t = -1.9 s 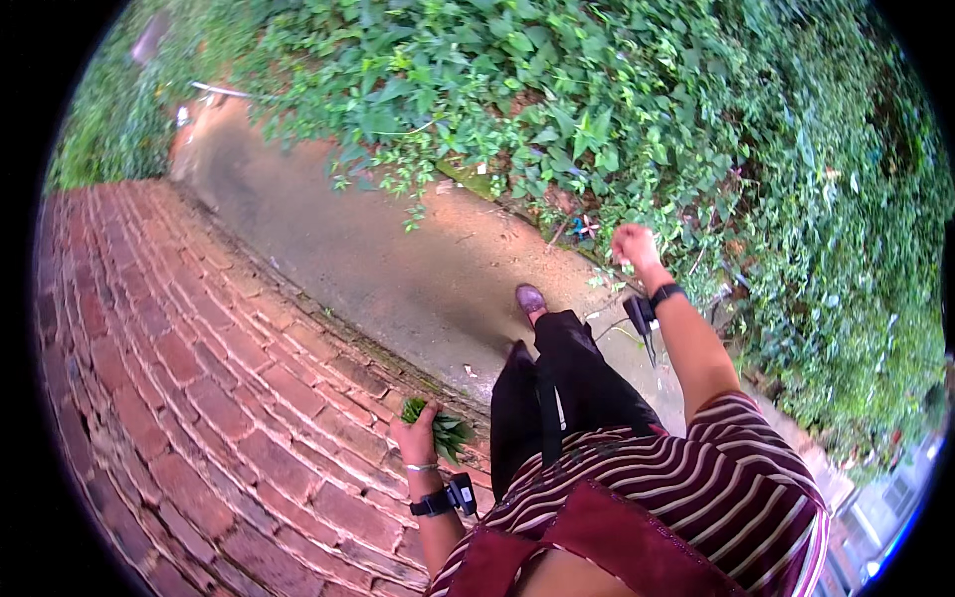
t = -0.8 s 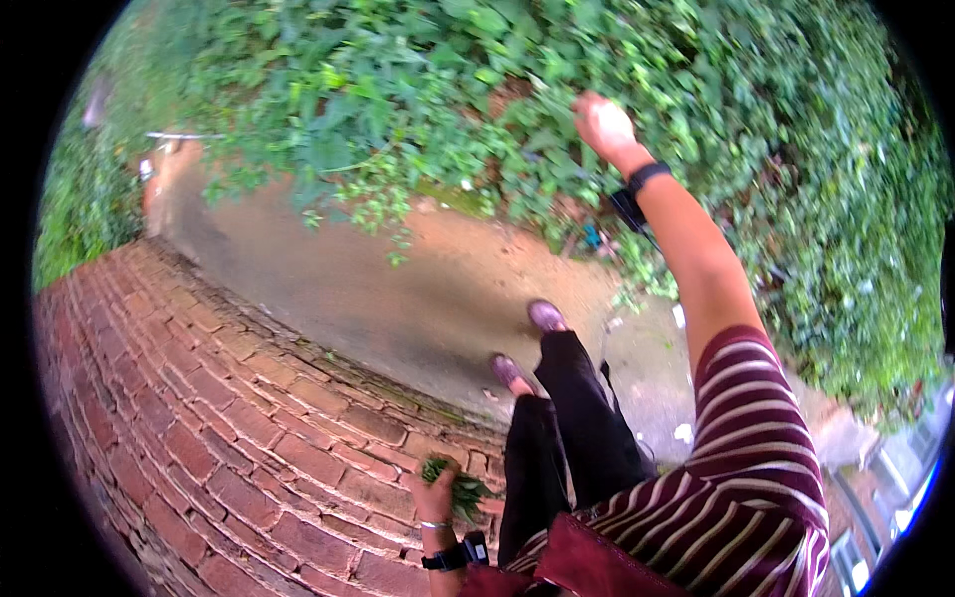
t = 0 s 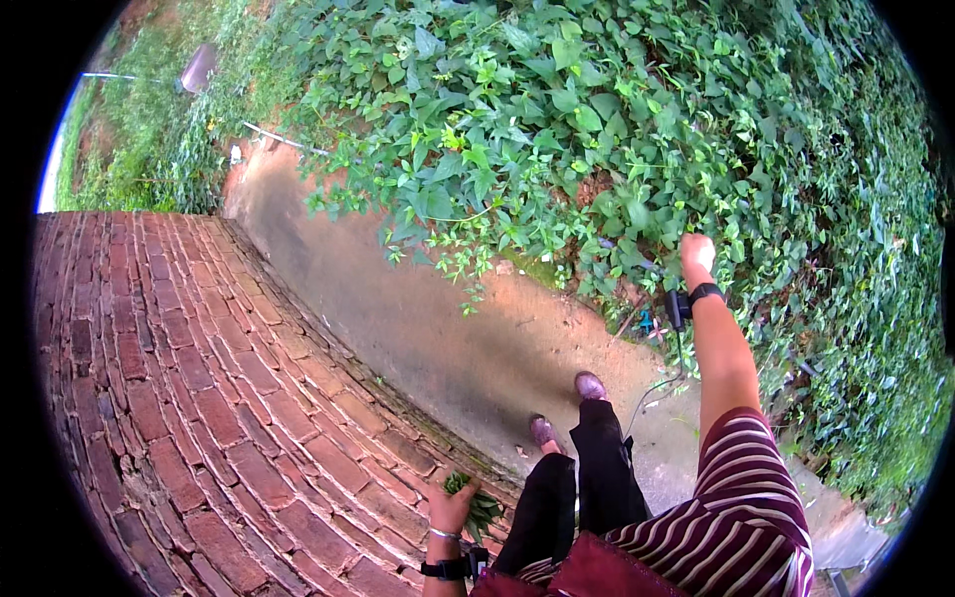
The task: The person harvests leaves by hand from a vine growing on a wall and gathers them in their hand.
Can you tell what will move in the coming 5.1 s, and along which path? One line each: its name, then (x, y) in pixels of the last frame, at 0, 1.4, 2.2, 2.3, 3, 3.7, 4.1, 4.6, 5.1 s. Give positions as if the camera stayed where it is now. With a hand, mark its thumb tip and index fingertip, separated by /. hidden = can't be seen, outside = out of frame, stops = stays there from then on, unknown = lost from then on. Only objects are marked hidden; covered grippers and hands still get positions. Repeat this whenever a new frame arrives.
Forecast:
bunch of green leaves: (472, 500) (331, 431) (265, 334) (265, 332) (271, 296) (275, 305) (276, 301) (264, 290) (237, 262)
left hand: (476, 483)/(473, 481) (339, 413)/(336, 410) (273, 322)/(273, 321) (274, 320)/(274, 320) (282, 290)/(281, 286) (286, 299)/(285, 296) (286, 295)/(284, 291) (276, 280)/(274, 278) (241, 251)/(241, 247)
right hand: (684, 237)/(686, 246) (333, 411)/(330, 408) (425, 228)/(430, 226) (427, 226)/(432, 223) (436, 229)/(438, 222) (454, 238)/(456, 233) (465, 230)/(466, 230) (427, 228)/(432, 229) (247, 234)/(249, 234)

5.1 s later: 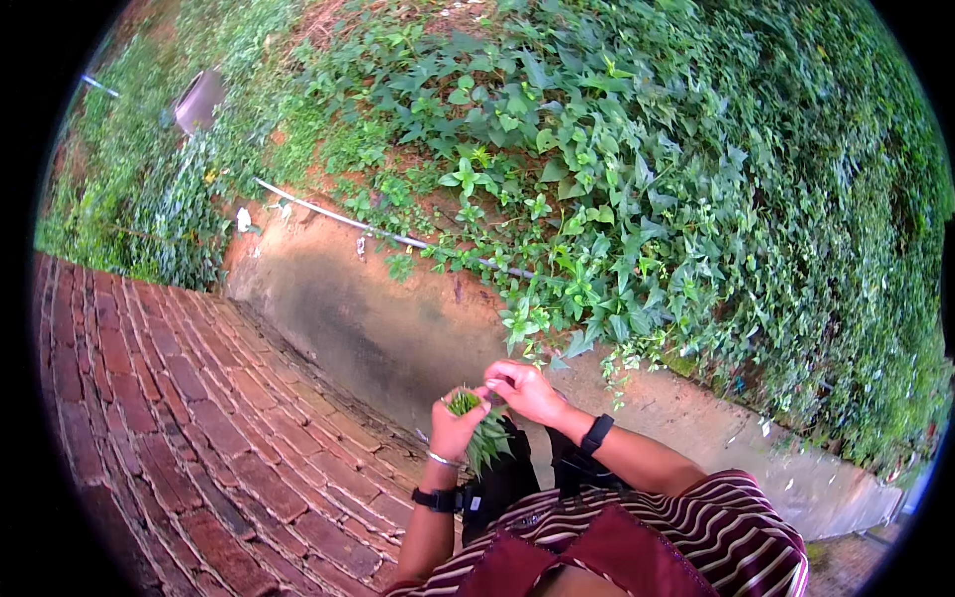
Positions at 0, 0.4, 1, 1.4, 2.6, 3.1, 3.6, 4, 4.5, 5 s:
bunch of green leaves: (477, 422) (469, 424) (413, 434) (380, 450) (333, 446) (321, 401) (319, 378) (312, 306) (340, 238) (341, 255)
left hand: (486, 407)/(482, 400) (478, 404)/(473, 394) (410, 409)/(406, 401) (373, 427)/(369, 423) (323, 424)/(323, 422) (312, 376)/(311, 373) (311, 352)/(310, 350) (310, 280)/(310, 278) (343, 219)/(339, 220) (345, 236)/(336, 235)
right hand: (492, 383)/(492, 382) (485, 399)/(482, 395) (609, 387)/(605, 382) (646, 414)/(646, 418) (576, 382)/(579, 380) (585, 370)/(584, 374) (595, 368)/(592, 371) (569, 330)/(566, 331) (612, 145)/(607, 143) (621, 96)/(608, 100)

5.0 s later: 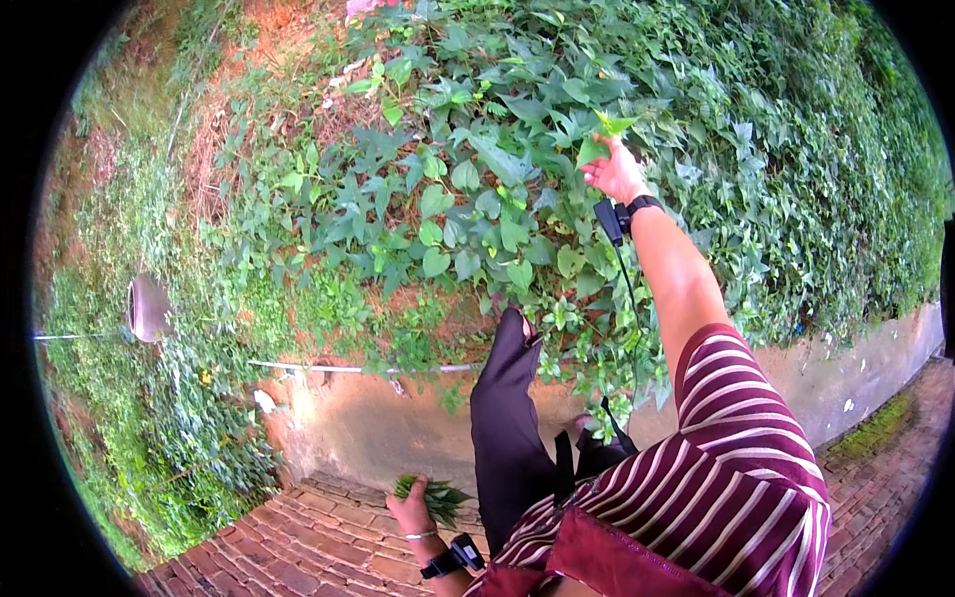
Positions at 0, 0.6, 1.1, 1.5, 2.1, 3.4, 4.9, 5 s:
bunch of green leaves: (433, 497) (432, 510) (453, 506) (460, 521) (495, 566) (529, 562) outside outside
light green leaf: (607, 130) (580, 219) (609, 189) (620, 255) (511, 580) outside hidden hidden
left hand: (423, 479)/(410, 478) (429, 482)/(423, 482) (442, 491)/(437, 492) (444, 515)/(438, 514) (482, 548)/(478, 546) (530, 549)/(518, 538) outside outside
right hand: (613, 132)/(595, 140) (610, 221)/(605, 220) (599, 206)/(595, 198) (591, 228)/(582, 217) (495, 479)/(479, 480) (516, 532)/(517, 532) outside unknown

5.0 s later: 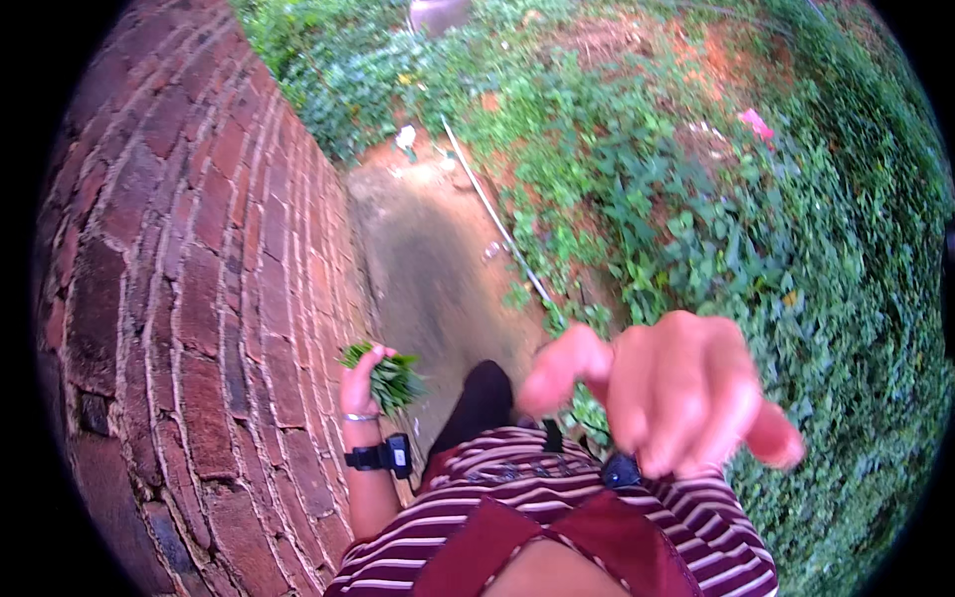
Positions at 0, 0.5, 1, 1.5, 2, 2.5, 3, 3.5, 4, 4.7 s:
bunch of green leaves: (385, 373) (380, 377) (341, 358) (326, 366) (321, 322) (316, 234) (312, 196) (318, 157) (322, 127) (326, 102)
left hand: (374, 352)/(374, 351) (361, 360)/(361, 359) (346, 338)/(344, 336) (326, 349)/(325, 348) (321, 302)/(321, 302) (317, 219)/(316, 221) (315, 184)/(313, 185) (323, 148)/(323, 148) (325, 120)/(324, 122) (328, 98)/(328, 98)
right hand: (789, 427)/(686, 466) (507, 173)/(464, 358) (172, 167)/(196, 254) (178, 164)/(222, 196) (258, 118)/(280, 111) (360, 18)/(353, 14) (360, 92)/(362, 87) (397, 127)/(401, 122) (406, 99)/(409, 97) (390, 75)/(392, 73)

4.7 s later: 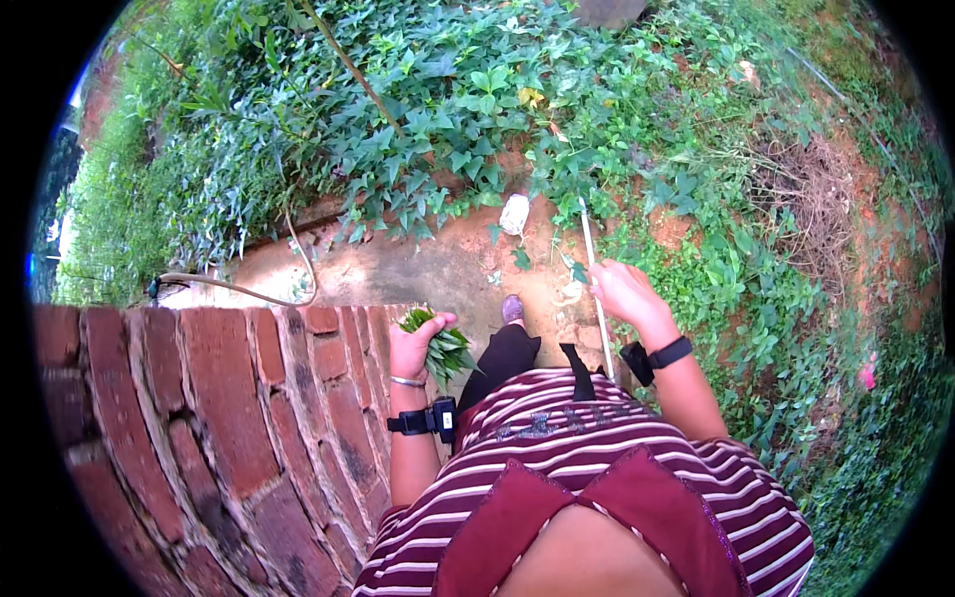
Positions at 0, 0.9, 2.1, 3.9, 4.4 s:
bunch of green leaves: (439, 342) (399, 270) (460, 57) (438, 81) (433, 72)
left hand: (440, 320)/(439, 319) (401, 249)/(398, 245) (467, 59)/(467, 60) (447, 81)/(445, 81) (442, 69)/(440, 69)
right hand: (597, 288)/(600, 280) (558, 180)/(561, 175) (513, 39)/(509, 39) (506, 89)/(510, 93) (459, 54)/(461, 56)

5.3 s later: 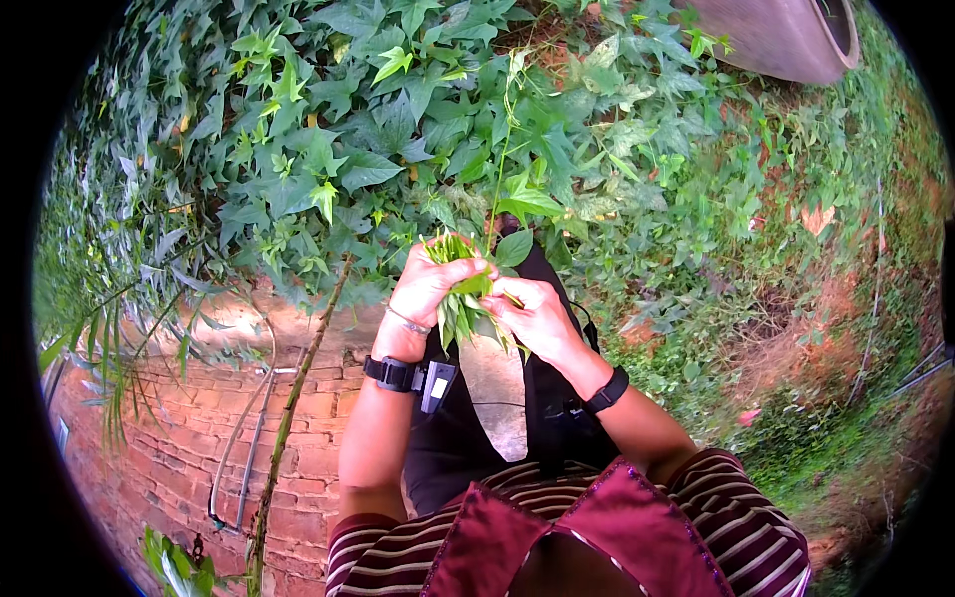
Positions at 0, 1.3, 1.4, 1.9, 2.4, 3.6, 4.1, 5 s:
bunch of green leaves: (458, 284) (447, 302) (451, 301) (455, 302) (451, 309) (453, 328) (462, 336) (439, 342)
long thin vine sprig: (500, 187) (499, 185) (505, 178) (506, 175) (514, 206) (487, 234) (491, 214) (475, 211)
left hand: (479, 261)/(475, 252) (470, 287)/(465, 274) (469, 287)/(465, 274) (473, 285)/(471, 272) (471, 288)/(467, 274) (473, 315)/(469, 296) (479, 325)/(475, 306) (463, 332)/(459, 315)
right hand: (487, 304)/(488, 302) (518, 144)/(526, 157) (505, 161)/(522, 173) (528, 183)/(524, 189) (529, 178)/(518, 180) (488, 222)/(490, 226) (480, 298)/(474, 292) (496, 297)/(489, 298)

